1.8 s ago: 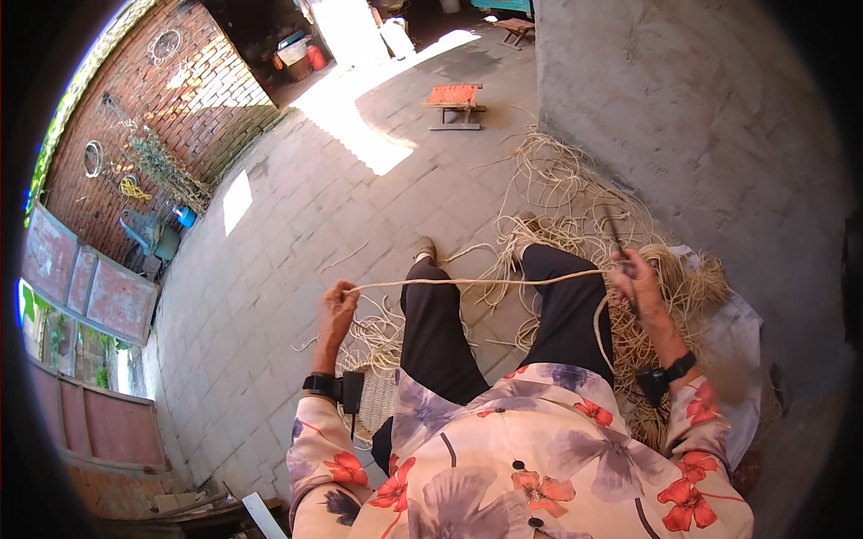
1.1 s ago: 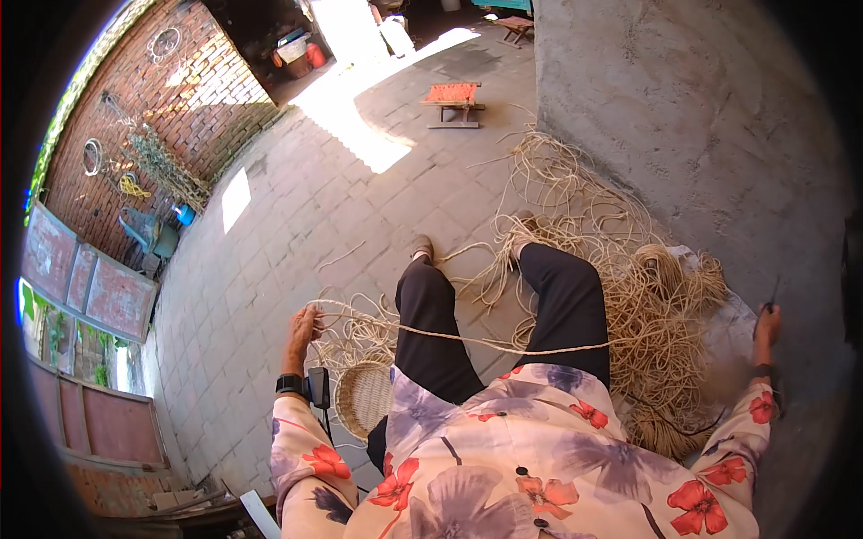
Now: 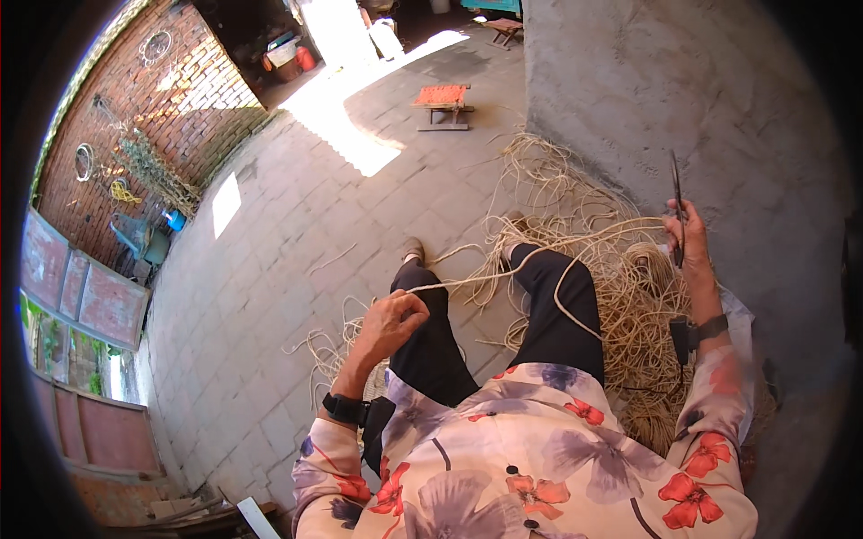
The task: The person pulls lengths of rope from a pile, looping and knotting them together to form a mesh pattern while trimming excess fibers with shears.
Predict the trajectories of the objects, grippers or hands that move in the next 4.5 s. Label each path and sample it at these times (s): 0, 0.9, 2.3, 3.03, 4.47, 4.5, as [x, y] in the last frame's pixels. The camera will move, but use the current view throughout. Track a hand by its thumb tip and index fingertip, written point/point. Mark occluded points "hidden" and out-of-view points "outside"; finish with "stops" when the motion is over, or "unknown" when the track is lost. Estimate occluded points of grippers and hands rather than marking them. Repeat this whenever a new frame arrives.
black metal shears: [678, 209] [593, 296] [505, 304] [541, 306] [719, 212] [728, 211]
length of straw rope: [539, 251] [487, 248] [490, 302] [480, 307] [498, 266] [499, 266]
left hand: [423, 317]/[422, 312] [400, 282]/[405, 295] [480, 305]/[482, 315] [440, 309]/[443, 307] [304, 294]/[309, 295] [302, 296]/[308, 296]
right hand: [666, 218]/[670, 203] [605, 288]/[580, 306] [506, 325]/[502, 320] [529, 321]/[524, 296] [697, 232]/[702, 215] [707, 230]/[715, 214]

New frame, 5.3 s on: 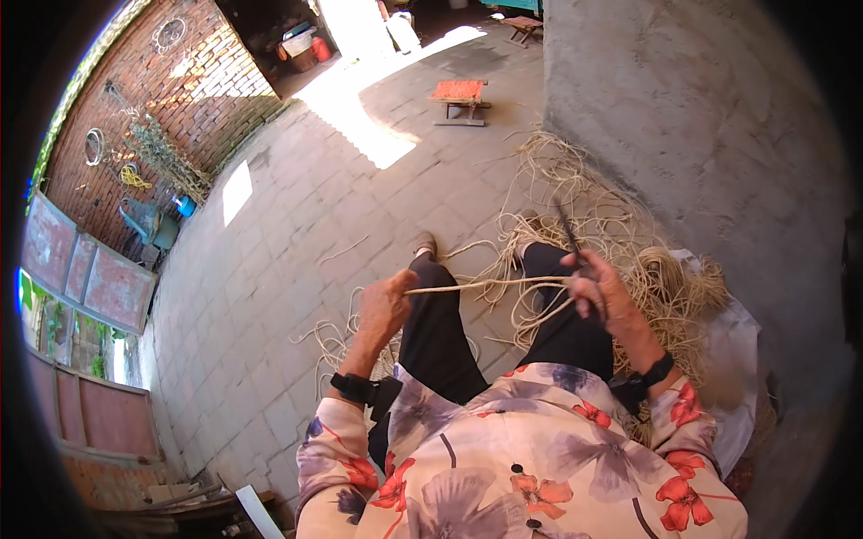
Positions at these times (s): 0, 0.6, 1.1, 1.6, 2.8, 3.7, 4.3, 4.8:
black metal shears: [580, 261] [684, 249] [503, 298] [561, 294] [497, 282] [664, 253] [706, 265] [694, 257]
length of straw rope: [488, 283] [526, 274] [477, 289] [485, 290] [472, 290] [480, 304] [545, 291] [495, 299]
left hand: [404, 290]/[412, 281] [399, 273]/[398, 282] [467, 301]/[461, 300] [437, 317]/[434, 307] [474, 331]/[463, 327] [292, 325]/[292, 322] [421, 311]/[423, 295] [399, 301]/[395, 300]
right hand: [572, 285]/[569, 262] [672, 257]/[679, 247] [510, 303]/[497, 315] [574, 289]/[551, 298] [483, 306]/[482, 287] [650, 255]/[656, 243] [695, 265]/[703, 257] [684, 262]/[689, 254]

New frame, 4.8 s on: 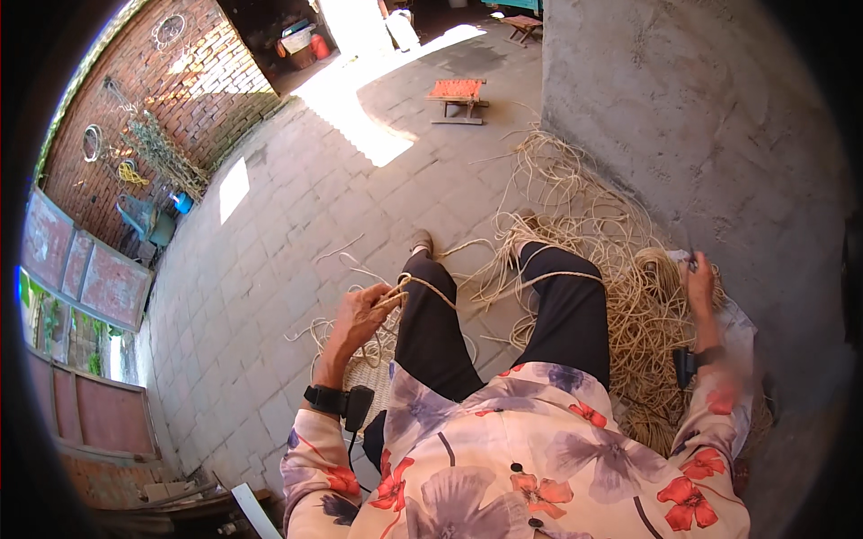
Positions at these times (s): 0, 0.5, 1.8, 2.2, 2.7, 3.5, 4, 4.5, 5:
black metal shears: [692, 259] [463, 303] [676, 257] [559, 293] [654, 264] [492, 300] [551, 262] [553, 251] [704, 235]
length of straw rope: [492, 298] [435, 311] [482, 295] [494, 313] [517, 269] [458, 273] [473, 273] [461, 288] [516, 274]
left hand: [397, 299]/[393, 298] [424, 328]/[424, 322] [329, 344]/[327, 331] [449, 303]/[448, 278] [393, 261]/[400, 255] [438, 289]/[430, 291] [416, 302]/[406, 307] [377, 299]/[374, 296] [350, 300]/[346, 278]
right hand: [682, 263]/[687, 255] [461, 312]/[449, 285] [675, 277]/[683, 257] [565, 303]/[559, 282] [648, 279]/[642, 264] [503, 305]/[483, 310] [542, 277]/[540, 267] [546, 282]/[542, 261] [692, 254]/[696, 240]

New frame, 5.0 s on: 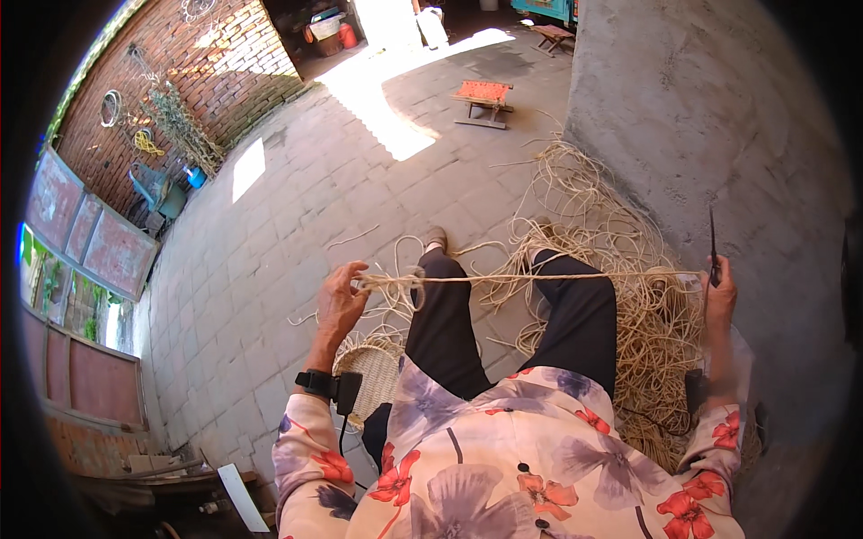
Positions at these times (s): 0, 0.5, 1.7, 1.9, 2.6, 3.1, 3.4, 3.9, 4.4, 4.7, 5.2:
black metal shears: [715, 256] [723, 297] [543, 244] [538, 259] [564, 187] [682, 183] [736, 221] [784, 231] [814, 273] [819, 275] [543, 192]
length of straw rope: [533, 278] [533, 275] [517, 257] [507, 265] [514, 227] [567, 235] [519, 261] [605, 312] [633, 268] [575, 274] [497, 239]
left hand: [361, 289]/[359, 266] [431, 285]/[431, 267] [429, 279]/[427, 273] [424, 279]/[422, 273] [458, 254]/[460, 218] [427, 234]/[428, 249] [265, 267]/[267, 279] [397, 267]/[389, 244] [330, 245]/[321, 259] [252, 257]/[253, 269] [455, 238]/[452, 240]
right hand: [701, 273]/[707, 260] [717, 308]/[723, 305] [556, 252]/[547, 244] [552, 262]/[540, 255] [567, 210]/[556, 186] [692, 216]/[698, 191] [736, 249]/[745, 230] [779, 256]/[789, 237] [806, 277]/[815, 272] [812, 290]/[820, 282] [538, 230]/[530, 178]

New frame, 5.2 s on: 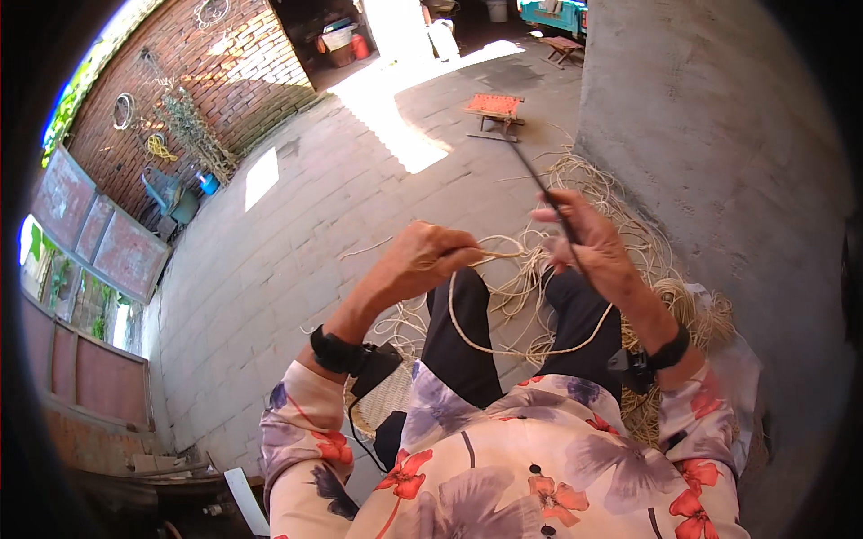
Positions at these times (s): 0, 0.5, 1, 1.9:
black metal shears: [557, 210] [691, 223] [732, 280] [687, 269]
length of straw rope: [512, 255] [502, 240] [430, 226] hidden
left hand: [473, 253]/[470, 254] [333, 254]/[333, 257] [177, 200]/[180, 200] unknown
right hand: [551, 246]/[544, 197] [686, 246]/[687, 224] [725, 291]/[732, 282] [680, 283]/[686, 272]

